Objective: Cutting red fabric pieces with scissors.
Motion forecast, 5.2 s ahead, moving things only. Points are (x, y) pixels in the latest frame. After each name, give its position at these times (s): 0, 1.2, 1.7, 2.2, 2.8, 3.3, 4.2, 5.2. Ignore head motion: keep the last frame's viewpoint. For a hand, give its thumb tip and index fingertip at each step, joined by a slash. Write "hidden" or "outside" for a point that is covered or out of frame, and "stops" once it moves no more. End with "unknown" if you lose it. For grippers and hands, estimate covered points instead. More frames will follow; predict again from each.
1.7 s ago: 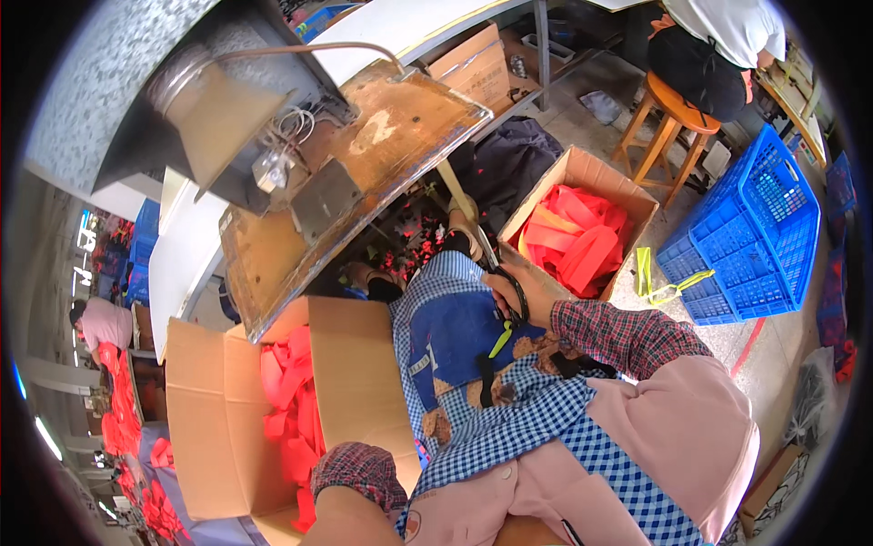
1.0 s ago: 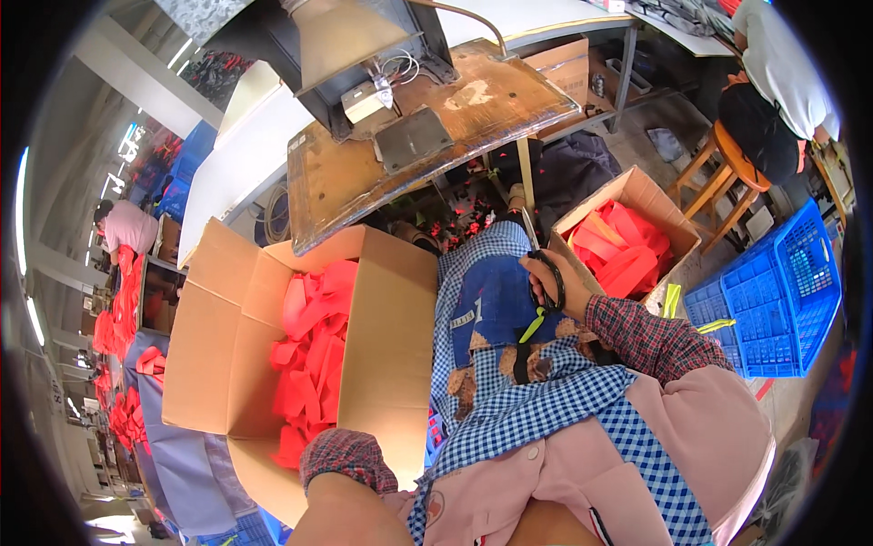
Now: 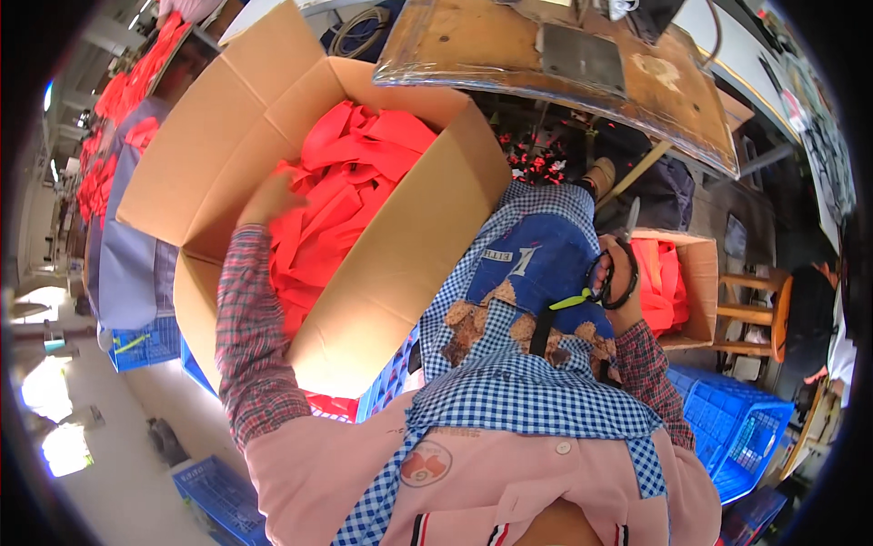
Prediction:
black-handled scissors: (621, 257) (604, 209) (571, 222) (565, 232) (568, 239) (568, 239) (580, 252) (580, 250)
red fabric piece: hidden (528, 225) (503, 220) (519, 231) (515, 229) (511, 228) (484, 67) (509, 62)
left hand: (303, 199)/(291, 179) (544, 214)/(539, 155) (509, 197)/(511, 183) (529, 208)/(530, 202) (527, 209)/(527, 203) (527, 217)/(524, 212) (501, 33)/(510, 33) (538, 34)/(543, 30)
right hand: (612, 240)/(603, 247) (574, 209)/(577, 177) (552, 230)/(558, 214) (550, 240)/(541, 227) (556, 241)/(540, 244) (554, 242)/(545, 243) (583, 232)/(560, 247) (578, 236)/(558, 246)

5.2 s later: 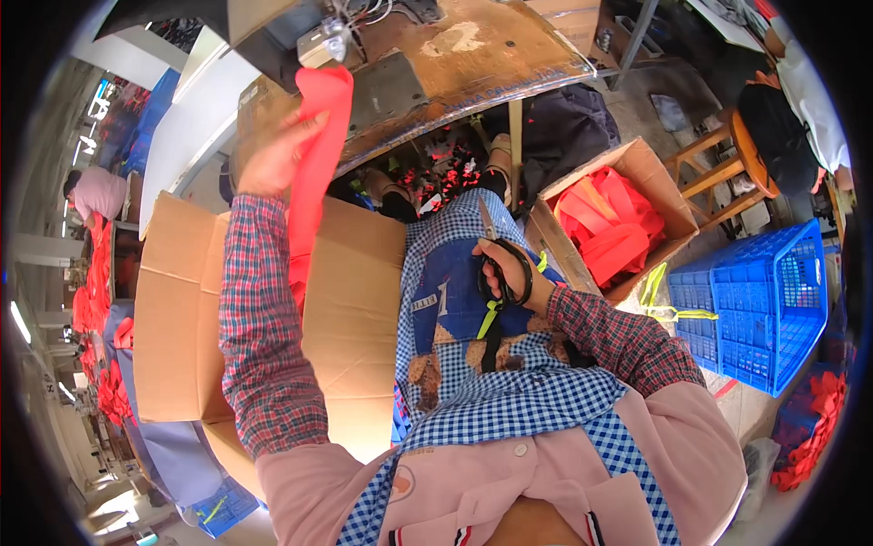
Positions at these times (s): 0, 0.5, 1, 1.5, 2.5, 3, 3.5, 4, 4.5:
black-handled scissors: (495, 250) (502, 252) (510, 242) (507, 246) (445, 243) (440, 251) (444, 251) (452, 256) (471, 251)
red fabric piece: hidden hidden hidden (222, 319) (385, 275) (399, 280) (396, 283) (395, 289) (371, 267)
left hand: (318, 113)/(326, 101) (463, 141)/(479, 121) (286, 347)/(274, 344) (217, 309)/(208, 309) (371, 249)/(374, 237) (386, 250)/(388, 241) (388, 251)/(390, 244) (398, 260)/(400, 256) (377, 236)/(379, 225)
right hand: (483, 241)/(476, 259) (489, 242)/(479, 255) (495, 232)/(487, 241) (491, 236)/(485, 244) (427, 253)/(427, 248) (421, 268)/(426, 254) (425, 268)/(425, 256) (432, 268)/(436, 259) (448, 256)/(461, 271)

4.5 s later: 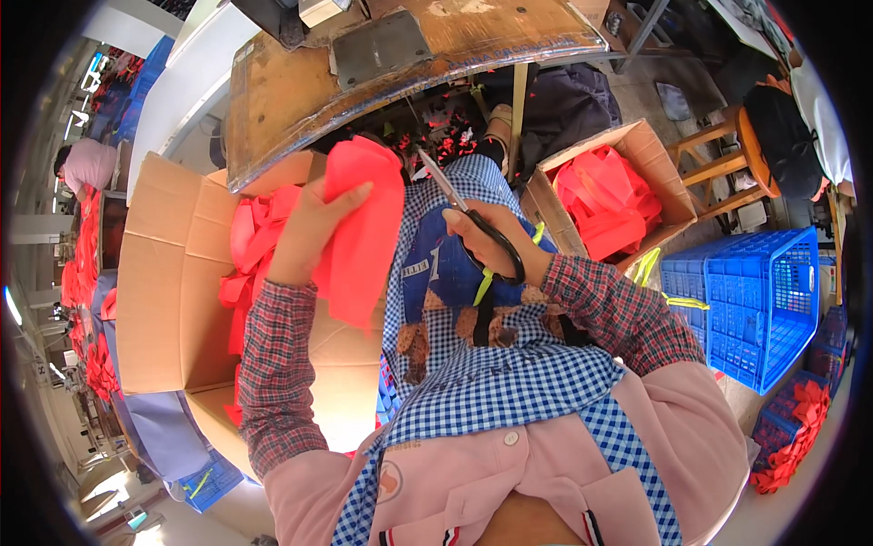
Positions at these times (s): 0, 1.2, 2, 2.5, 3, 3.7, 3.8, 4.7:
black-handled scissors: (468, 216) (492, 209) (488, 210) (496, 213) (506, 205) (438, 219) (432, 215) (442, 190)
red fabric piece: (362, 229) (297, 82) (408, 140) (595, 173) stops
red fabric piece: hidden hidden hidden hidden hidden (356, 252) (370, 260) (392, 267)
left hand: (369, 195)/(373, 184) (308, 36)/(315, 29) (452, 92)/(461, 82) (281, 144)/(287, 131) (281, 323)/(267, 317) (331, 227)/(346, 217) (346, 230)/(363, 223) (385, 244)/(382, 222)
right hand: (444, 219)/(456, 236) (481, 194)/(468, 211) (479, 198)/(465, 212) (484, 196)/(472, 205) (494, 187)/(482, 199) (417, 258)/(415, 206) (417, 261)/(410, 211) (409, 226)/(412, 184)

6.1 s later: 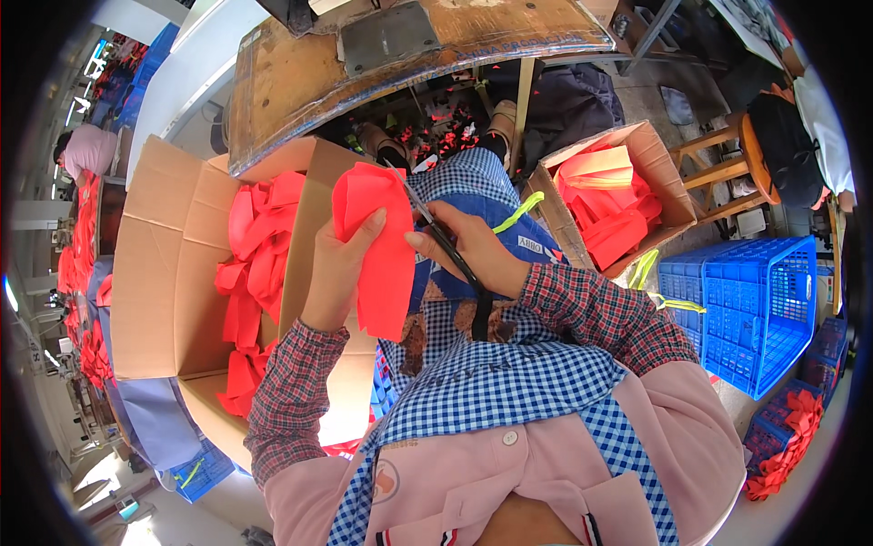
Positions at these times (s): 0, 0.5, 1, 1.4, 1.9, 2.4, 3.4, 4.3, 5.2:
black-handled scissors: (432, 227) (438, 226) (449, 222) (470, 192) (484, 201) (482, 200) (481, 196) (502, 127) (503, 221)
red fabric piece: (378, 246) (370, 246) (369, 245) (317, 154) (302, 69) (306, 68) (316, 87) (374, 185) (597, 168)
left hand: (377, 214)/(381, 204) (377, 216)/(382, 210) (386, 215)/(388, 210) (320, 112)/(330, 103) (310, 19)/(318, 12) (316, 22)/(324, 17) (328, 43)/(336, 32) (423, 156)/(424, 139) (436, 151)/(450, 126)
right hand: (411, 243)/(421, 223) (420, 240)/(424, 232) (431, 230)/(441, 234) (457, 189)/(452, 211) (474, 189)/(464, 209) (472, 188)/(462, 210) (465, 191)/(461, 202) (460, 157)/(466, 116) (494, 211)/(486, 212)

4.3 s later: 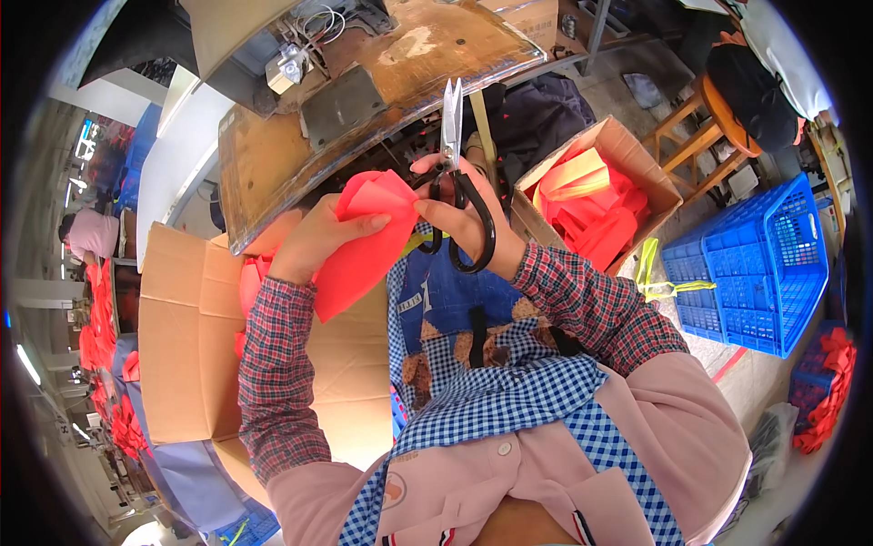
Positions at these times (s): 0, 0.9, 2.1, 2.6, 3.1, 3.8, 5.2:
black-handled scissors: (450, 171) (486, 252) (491, 243) (406, 271) (417, 237) (428, 262) (424, 263)
red fabric piece: (366, 240) (574, 175) stops
red fabric piece: hidden hidden (250, 343) (391, 241) (372, 280) (373, 283) (383, 284)
left hand: (385, 214)/(388, 196) (396, 207)/(405, 180) (263, 326)/(254, 330) (376, 299)/(359, 301) (399, 294)/(381, 261) (360, 277)/(356, 261) (371, 282)/(364, 264)
right hand: (418, 207)/(416, 168) (475, 244)/(469, 247) (475, 248)/(469, 244) (384, 312)/(369, 258) (392, 268)/(390, 226) (415, 281)/(416, 259) (404, 280)/(411, 266)

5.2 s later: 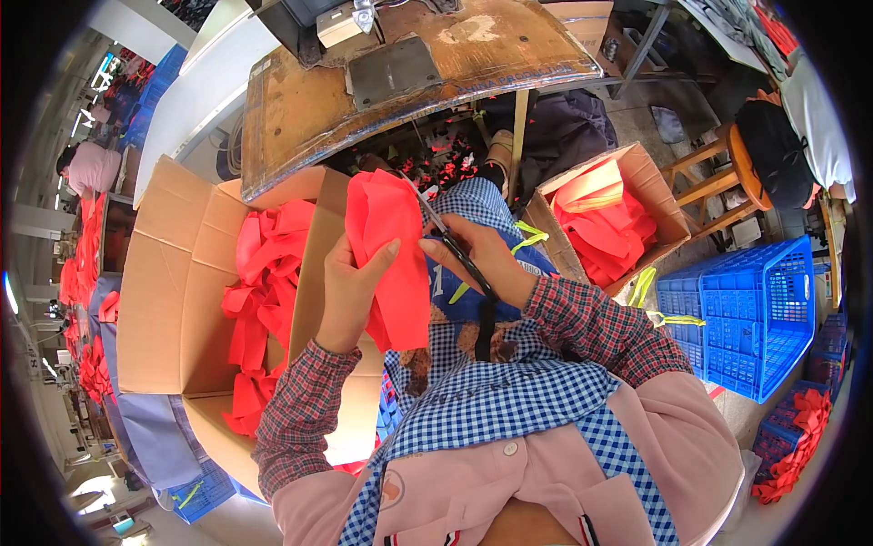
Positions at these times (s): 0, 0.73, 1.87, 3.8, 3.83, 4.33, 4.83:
black-handled scissors: (446, 236) (455, 239) (488, 228) (597, 216) (595, 214) (527, 202) (504, 232)
red fabric piece: (389, 257) (388, 261) (320, 100) (583, 189) (583, 189) hidden hidden
left hand: (394, 243)/(388, 225) (398, 251)/(395, 234) (319, 71)/(321, 57) (376, 202)/(368, 190) (376, 198)/(368, 186) (245, 316)/(234, 317) (253, 289)/(246, 294)
right hand: (425, 249)/(431, 238) (435, 247)/(446, 249) (473, 212)/(463, 227) (585, 214)/(595, 210) (581, 212)/(591, 204) (502, 204)/(500, 188) (483, 241)/(480, 225)

